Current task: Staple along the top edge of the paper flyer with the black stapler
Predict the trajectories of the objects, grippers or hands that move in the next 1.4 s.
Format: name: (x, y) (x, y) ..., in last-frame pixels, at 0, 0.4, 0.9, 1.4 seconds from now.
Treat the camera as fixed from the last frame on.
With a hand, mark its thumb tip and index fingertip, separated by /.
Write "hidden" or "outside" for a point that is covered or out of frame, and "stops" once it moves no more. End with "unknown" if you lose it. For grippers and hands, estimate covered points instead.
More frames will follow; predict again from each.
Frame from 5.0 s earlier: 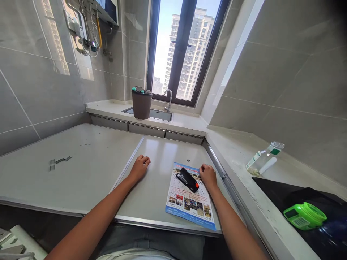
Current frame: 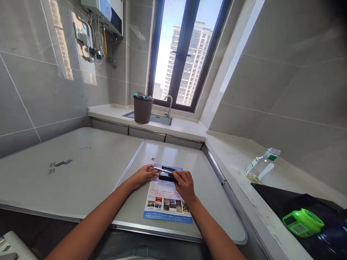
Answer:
left hand: (158, 171)/(158, 169) (157, 172)/(158, 171) (153, 162)/(153, 163) (159, 170)/(160, 169)
right hand: (177, 178)/(170, 173) (175, 180)/(168, 176) (171, 181)/(175, 178) (173, 176)/(174, 171)

